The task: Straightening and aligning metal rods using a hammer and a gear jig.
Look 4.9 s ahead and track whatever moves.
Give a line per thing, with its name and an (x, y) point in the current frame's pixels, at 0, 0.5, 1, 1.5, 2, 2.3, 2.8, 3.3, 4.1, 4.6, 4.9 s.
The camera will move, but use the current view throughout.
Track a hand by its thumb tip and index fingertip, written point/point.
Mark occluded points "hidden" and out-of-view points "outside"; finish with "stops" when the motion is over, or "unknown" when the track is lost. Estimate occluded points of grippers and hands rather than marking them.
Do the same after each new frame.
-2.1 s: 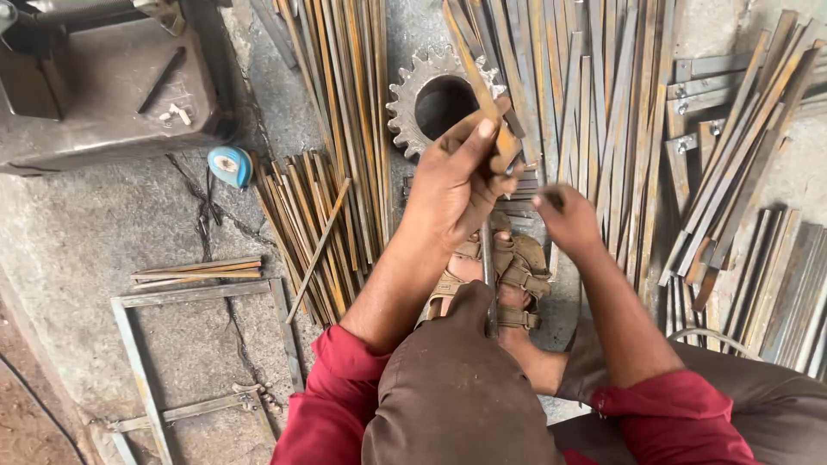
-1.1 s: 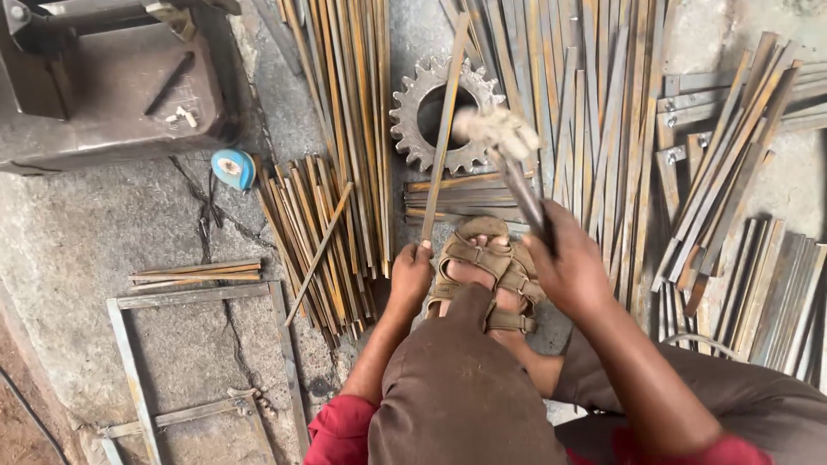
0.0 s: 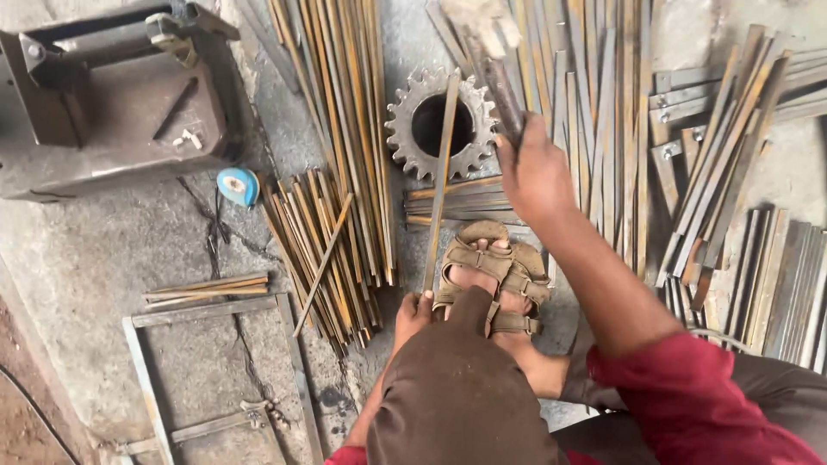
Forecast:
claw hammer: (498, 71) (509, 142) (511, 150) (516, 154) (514, 153) (509, 148) (506, 158) (463, 145) (467, 136) (506, 181) (507, 187)
rusty flat steel bar: (441, 183) (431, 125) (443, 70) (443, 76) (433, 72) (435, 118) (422, 129) (431, 101) (416, 101) (422, 100) (431, 109)
left hand: (429, 292)/(426, 305) (436, 197)/(447, 185) (446, 105)/(462, 96) (445, 108)/(471, 93) (440, 113)/(465, 110) (453, 168)/(466, 165) (414, 212)/(406, 200) (422, 173)/(422, 177) (419, 181)/(420, 191) (435, 215)/(421, 207) (437, 150)/(452, 135)
right hand: (501, 136)/(520, 122) (516, 199)/(534, 195) (512, 202)/(534, 193) (514, 202)/(535, 195) (514, 202)/(536, 194) (515, 204)/(533, 202) (508, 228)/(515, 221) (493, 199)/(507, 191) (477, 194)/(496, 178) (518, 234)/(532, 231) (514, 234)/(532, 231)

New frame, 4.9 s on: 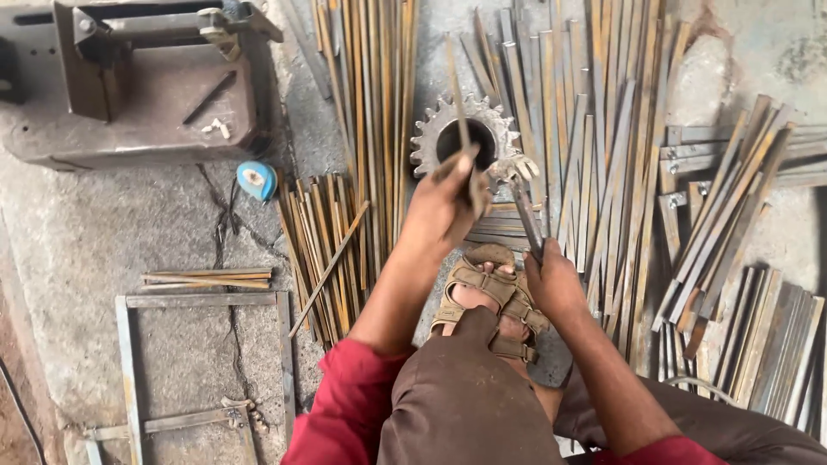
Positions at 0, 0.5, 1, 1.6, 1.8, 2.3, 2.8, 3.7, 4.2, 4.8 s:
claw hammer: (523, 207) (522, 209) (493, 151) (530, 94) (520, 151) (535, 221) (528, 246) (533, 286) stops
rusty flat steel bar: (463, 123) (467, 109) (447, 186) (455, 200) (445, 194) (474, 108) (483, 109) (524, 170) (476, 188) (469, 145)
left hand: (465, 163)/(479, 151) (465, 117)/(486, 110) (430, 274)/(431, 293) (438, 292)/(441, 309) (430, 283)/(432, 279) (478, 137)/(493, 136) (472, 116)/(503, 114) (510, 204)/(541, 198) (413, 195)/(443, 200) (504, 250)/(506, 252)
right hand: (525, 254)/(541, 253) (524, 258)/(540, 259) (507, 203)/(524, 197) (524, 168)/(541, 166) (528, 206)/(539, 212) (531, 269)/(544, 277) (530, 288)/(540, 296) (569, 167)/(627, 107) (510, 226)/(511, 189) (488, 206)/(492, 198)

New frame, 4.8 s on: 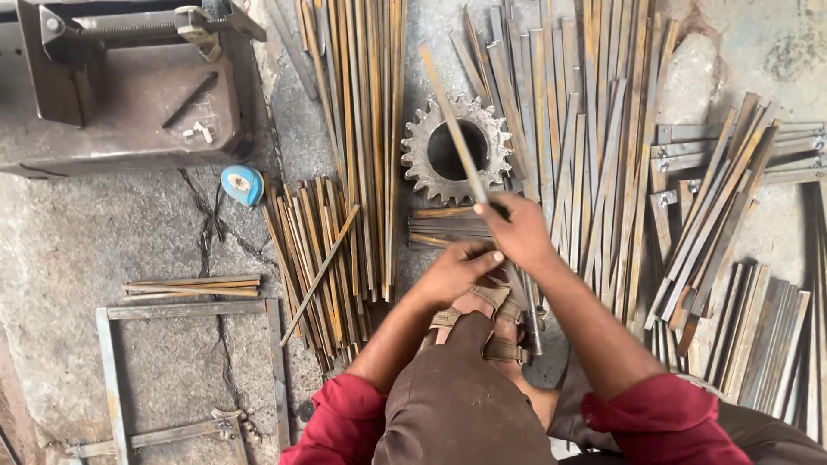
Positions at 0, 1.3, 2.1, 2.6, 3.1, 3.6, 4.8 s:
claw hammer: (529, 297) (572, 178) (531, 150) (516, 137) (513, 117) (521, 170) (519, 175)
rusty flat steel bar: (463, 149) (460, 184) (461, 196) (463, 204) (459, 204) (443, 137) (433, 150)
left hand: (500, 255)/(501, 256) (443, 279)/(452, 282) (438, 288)/(449, 300) (438, 293)/(452, 305) (434, 294)/(448, 300) (440, 159)/(457, 155) (436, 233)/(449, 235)
right hand: (482, 210)/(486, 202) (536, 223)/(555, 212) (528, 217)/(546, 209) (523, 200)/(539, 196) (529, 182)/(540, 177) (527, 231)/(546, 226) (527, 246)/(537, 241)

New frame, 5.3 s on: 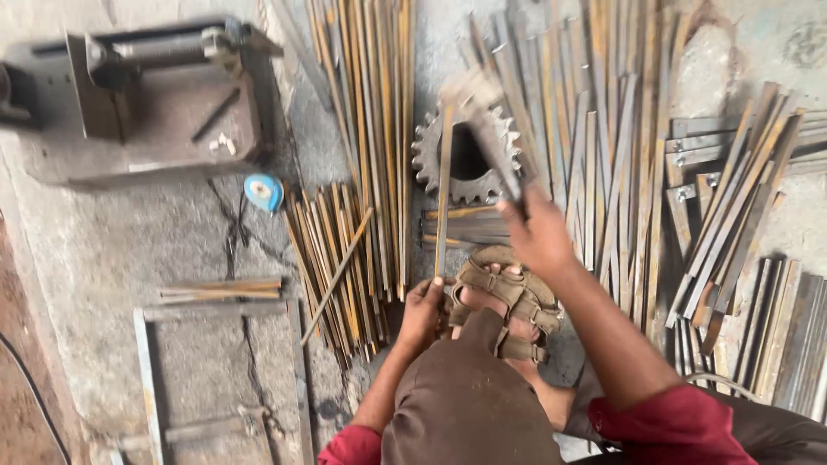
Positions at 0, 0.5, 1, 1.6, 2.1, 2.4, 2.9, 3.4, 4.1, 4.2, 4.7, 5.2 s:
claw hammer: (486, 132) (539, 139) (495, 159) (549, 171) (541, 181) (538, 181) (504, 225) (513, 239) (513, 239) (513, 239) (513, 239) (493, 266)
rusty flat steel bar: (443, 194) (452, 189) (455, 199) (461, 151) (481, 94) (471, 88) (458, 127) (556, 208) (592, 177) stops
rusty flat steel bar: hidden hidden hidden hidden hidden hidden hidden hidden (651, 156) (652, 157) (493, 142) (474, 107)
left hand: (438, 279)/(450, 282) (434, 277)/(429, 266) (441, 284)/(449, 294) (459, 223)/(467, 217) (479, 114)/(498, 116) (470, 110)/(493, 103) (465, 160)/(472, 148) (551, 284)/(551, 270) (523, 266)/(518, 256) (521, 265)/(517, 255) (512, 236)/(517, 232) (481, 137)/(502, 121)
right hand: (502, 203)/(519, 191) (539, 215)/(546, 216) (511, 220)/(529, 208) (549, 231)/(560, 234) (541, 238)/(562, 231) (539, 238)/(561, 231) (527, 281)/(541, 265) (563, 246)/(558, 232) (610, 263)/(629, 246) (621, 264)/(631, 246) (517, 224)/(508, 203) (508, 303)/(516, 274)

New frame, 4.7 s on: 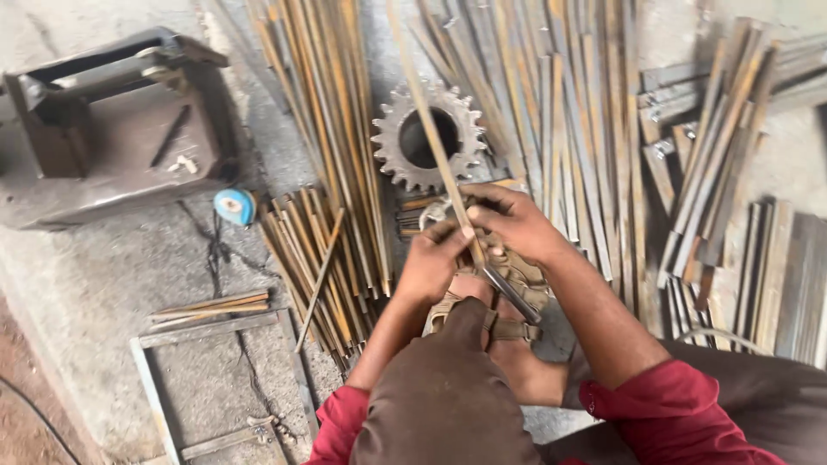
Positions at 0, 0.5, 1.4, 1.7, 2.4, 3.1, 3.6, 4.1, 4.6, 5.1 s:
claw hammer: (491, 274) (461, 259) (465, 143) (481, 89) (489, 170) (492, 174) (490, 173) (452, 114) (489, 177) (489, 180)
rusty flat steel bar: (434, 136) (393, 108) (423, 189) (426, 196) (397, 136) (399, 109) (403, 154) (412, 188) (400, 110) (401, 111)
left hand: (468, 229)/(474, 224) (404, 139)/(427, 116) (423, 280)/(430, 290) (421, 301)/(426, 314) (408, 176)/(424, 169) (390, 128)/(431, 117) (412, 180)/(421, 170) (413, 296)/(401, 279) (405, 152)/(423, 136) (422, 148)/(441, 145)
right hand: (473, 215)/(463, 194) (482, 294)/(486, 263) (481, 199)/(500, 190) (493, 174)/(510, 171) (507, 229)/(522, 234) (502, 229)/(521, 227) (503, 236)/(514, 237) (480, 180)/(496, 176) (503, 235)/(520, 236) (502, 240)/(516, 244)

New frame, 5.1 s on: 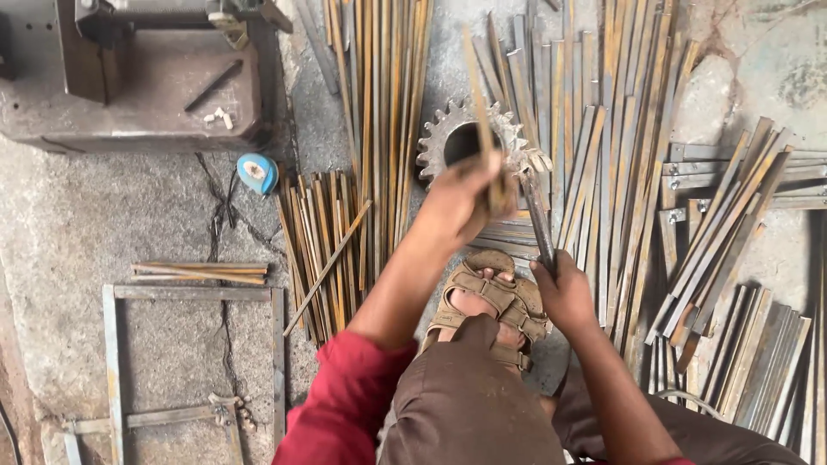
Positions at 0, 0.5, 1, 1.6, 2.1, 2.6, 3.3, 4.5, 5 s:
claw hammer: (536, 204) (502, 172) (538, 176) (531, 218) (533, 228) (537, 227) (521, 135) (525, 200) (515, 203)
rusty flat steel bar: (482, 119) (470, 102) (476, 132) (505, 102) (508, 109) (496, 123) (451, 190) (493, 94) (488, 94)
left hand: (495, 158)/(509, 159) (451, 207)/(455, 213) (464, 222)/(465, 218) (505, 131)/(521, 136) (504, 137)/(531, 140) (492, 138)/(518, 139) (419, 295)/(415, 261) (491, 127)/(503, 128) (486, 128)/(508, 116)
right hand: (534, 264)/(545, 271) (511, 236)/(526, 232) (529, 246)/(543, 250) (533, 271)/(549, 271) (530, 271)/(546, 272) (534, 274)/(540, 283) (532, 215)/(548, 204) (524, 260)/(542, 258) (519, 260)/(538, 247)

